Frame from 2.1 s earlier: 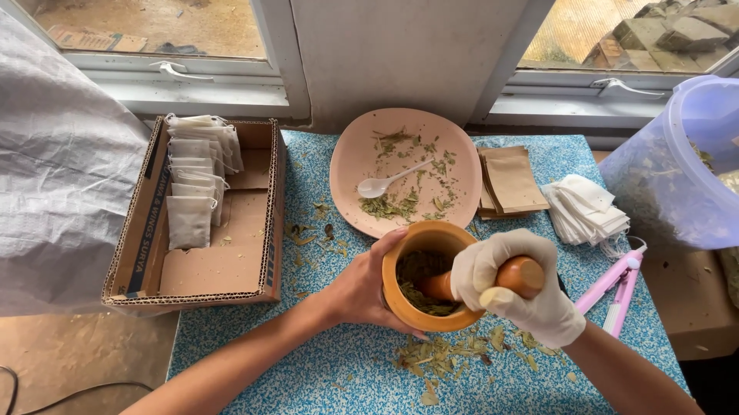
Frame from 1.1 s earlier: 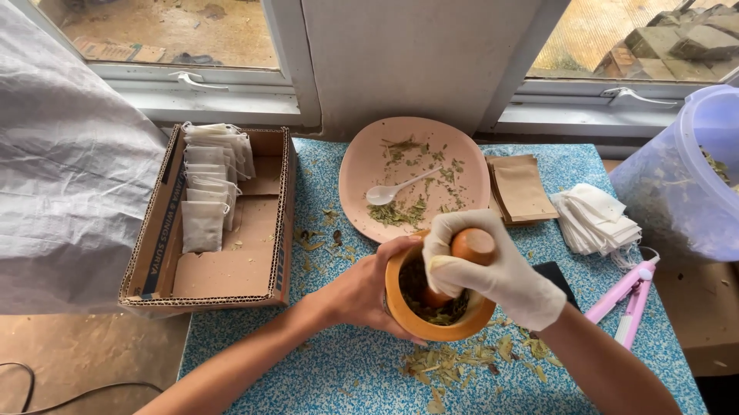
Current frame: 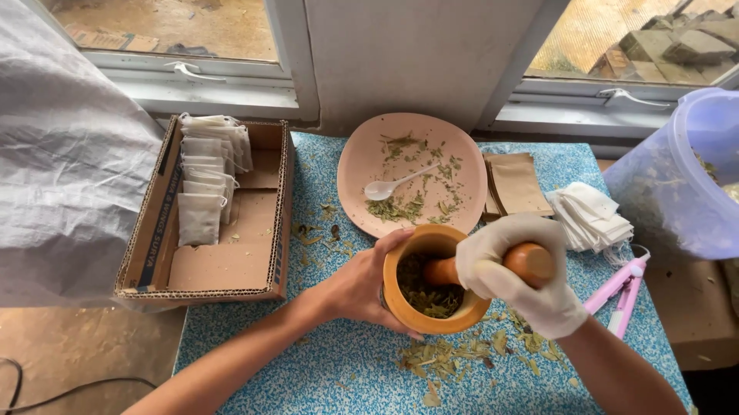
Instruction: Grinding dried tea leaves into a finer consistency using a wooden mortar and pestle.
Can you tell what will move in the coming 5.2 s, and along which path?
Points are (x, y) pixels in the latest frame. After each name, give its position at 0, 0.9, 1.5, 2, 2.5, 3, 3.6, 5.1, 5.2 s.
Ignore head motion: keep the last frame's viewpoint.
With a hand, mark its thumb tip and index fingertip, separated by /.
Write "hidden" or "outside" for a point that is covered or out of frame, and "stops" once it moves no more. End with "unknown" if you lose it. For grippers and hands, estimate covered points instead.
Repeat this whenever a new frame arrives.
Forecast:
wooden pestle: (484, 267) (472, 263) (482, 292) (475, 290) (489, 291) (468, 274) (467, 281) (458, 282) (462, 271)
left hand: (414, 335)/(413, 227) (425, 333)/(418, 225) (419, 331)/(412, 231) (423, 331)/(413, 222) (424, 326)/(414, 222) (424, 328)/(414, 222) (420, 328)/(411, 230) (424, 331)/(416, 221) (431, 327)/(419, 220)
right hand: (471, 266)/(486, 290) (453, 259)/(475, 284) (474, 326)/(489, 331) (457, 330)/(484, 331) (488, 325)/(502, 322) (444, 304)/(470, 309) (444, 306)/(453, 305) (432, 307)/(454, 310) (429, 296)/(456, 297)

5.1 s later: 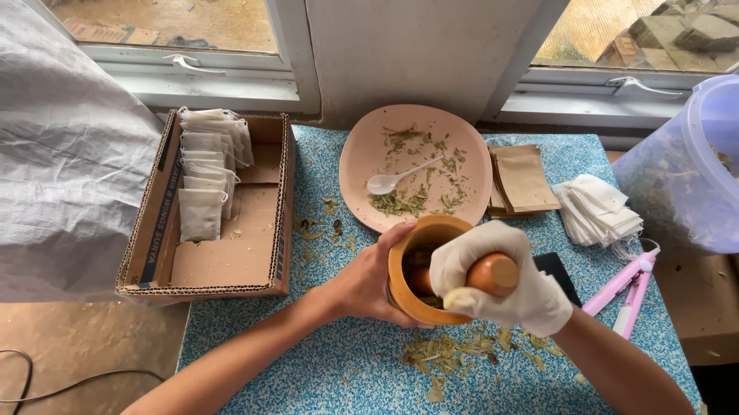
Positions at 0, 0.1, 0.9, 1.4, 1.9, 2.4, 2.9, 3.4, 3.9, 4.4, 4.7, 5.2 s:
wooden pestle: (462, 278) (467, 267) (469, 285) (469, 276) (465, 279) (466, 261) (468, 258) (461, 274) (466, 285) (462, 268) (466, 270) (462, 290)
right hand: (435, 304)/(459, 306) (433, 293)/(460, 294) (449, 305)/(464, 303) (430, 304)/(456, 308) (433, 304)/(455, 300) (439, 264)/(456, 273) (438, 263)/(461, 273) (435, 291)/(451, 291) (434, 313)/(458, 310) (436, 276)/(445, 278) (448, 270)/(462, 276) (424, 329)/(453, 319)

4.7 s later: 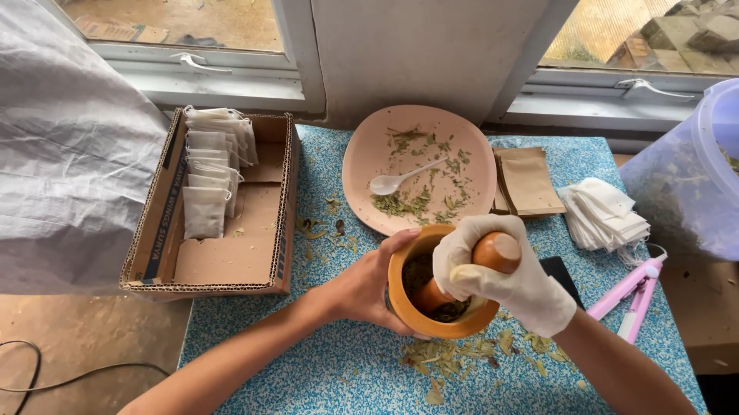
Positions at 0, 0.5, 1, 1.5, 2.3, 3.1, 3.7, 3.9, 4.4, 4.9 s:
wooden pestle: (464, 274) (460, 294) (465, 277) (477, 287) (483, 271) (471, 267) (479, 294) (481, 290) (463, 286) (469, 285)
right hand: (446, 274)/(460, 280) (420, 333)/(450, 323) (442, 284)/(461, 291) (440, 309)/(471, 321) (458, 289)/(479, 292) (451, 278)/(467, 282) (460, 345)/(476, 326) (460, 338)/(477, 323) (444, 337)/(457, 313) (427, 297)/(447, 298)

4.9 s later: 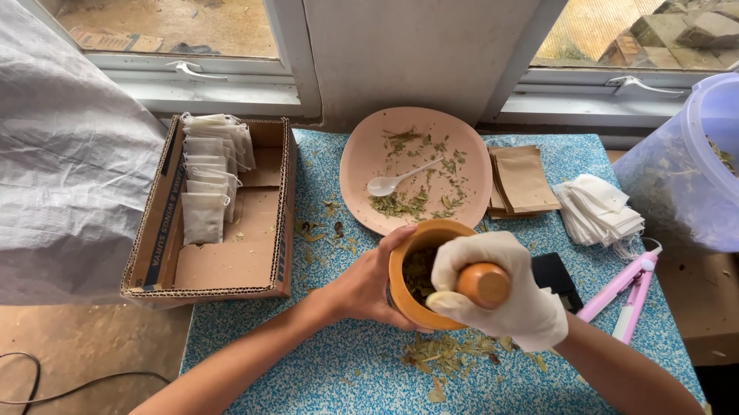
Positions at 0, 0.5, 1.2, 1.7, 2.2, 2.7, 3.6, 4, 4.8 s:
wooden pestle: (468, 281) (464, 277) (495, 285) (494, 280) (485, 274) (471, 273) (491, 278) (475, 276) (460, 278)
right hand: (427, 294)/(447, 295) (427, 291)/(445, 290) (507, 346)/(498, 316) (525, 322)/(502, 298) (507, 314)/(486, 286) (447, 289)/(459, 289) (500, 324)/(492, 300) (473, 313)/(464, 288) (427, 299)/(441, 287)

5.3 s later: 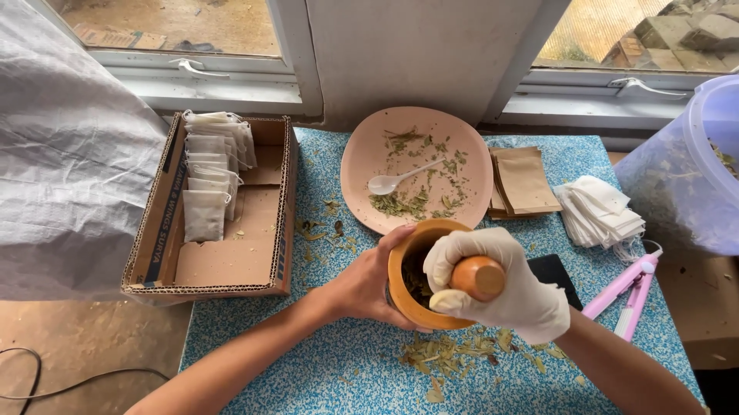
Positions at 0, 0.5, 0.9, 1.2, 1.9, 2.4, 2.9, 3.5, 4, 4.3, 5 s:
wooden pestle: (461, 278) (471, 258) (461, 272) (497, 288) (464, 279) (464, 278) (474, 262) (469, 282) (469, 288) (473, 258) (474, 265)
right hand: (424, 298)/(441, 288) (439, 264)/(456, 267) (420, 292)/(443, 284) (498, 309)/(489, 302) (429, 299)/(447, 296) (431, 300)/(454, 300) (438, 273)/(464, 277) (432, 298)/(449, 295) (424, 319)/(454, 307) (439, 275)/(464, 278) (445, 292)/(469, 284)

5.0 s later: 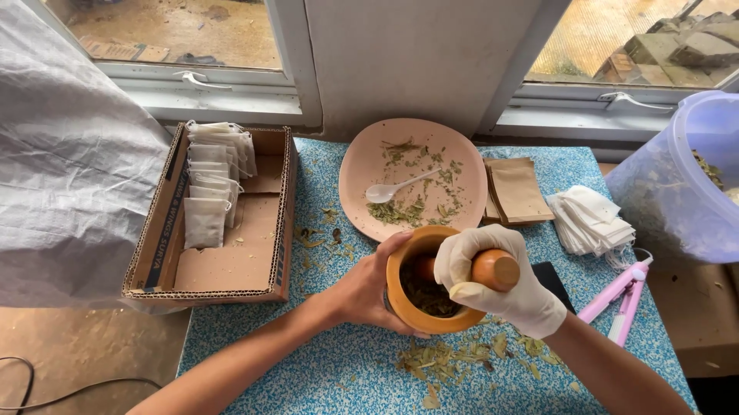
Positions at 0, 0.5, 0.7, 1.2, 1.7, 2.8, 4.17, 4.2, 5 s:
wooden pestle: (466, 270) (469, 267) (471, 266) (469, 289) (469, 278) (476, 280) (468, 278) (469, 273) (471, 306)
left hand: (427, 334)/(415, 224) (420, 335)/(410, 230) (419, 335)/(406, 231) (427, 345)/(404, 285) (425, 337)/(420, 288) (423, 339)/(394, 233) (425, 331)/(399, 231) stops
right hand: (439, 295)/(463, 288) (475, 248)/(484, 257) (494, 245)/(489, 256) (451, 314)/(465, 309) (438, 291)/(449, 288) (461, 309)/(458, 292) (440, 295)/(460, 292) (440, 284)/(459, 281) (443, 366)/(457, 339)

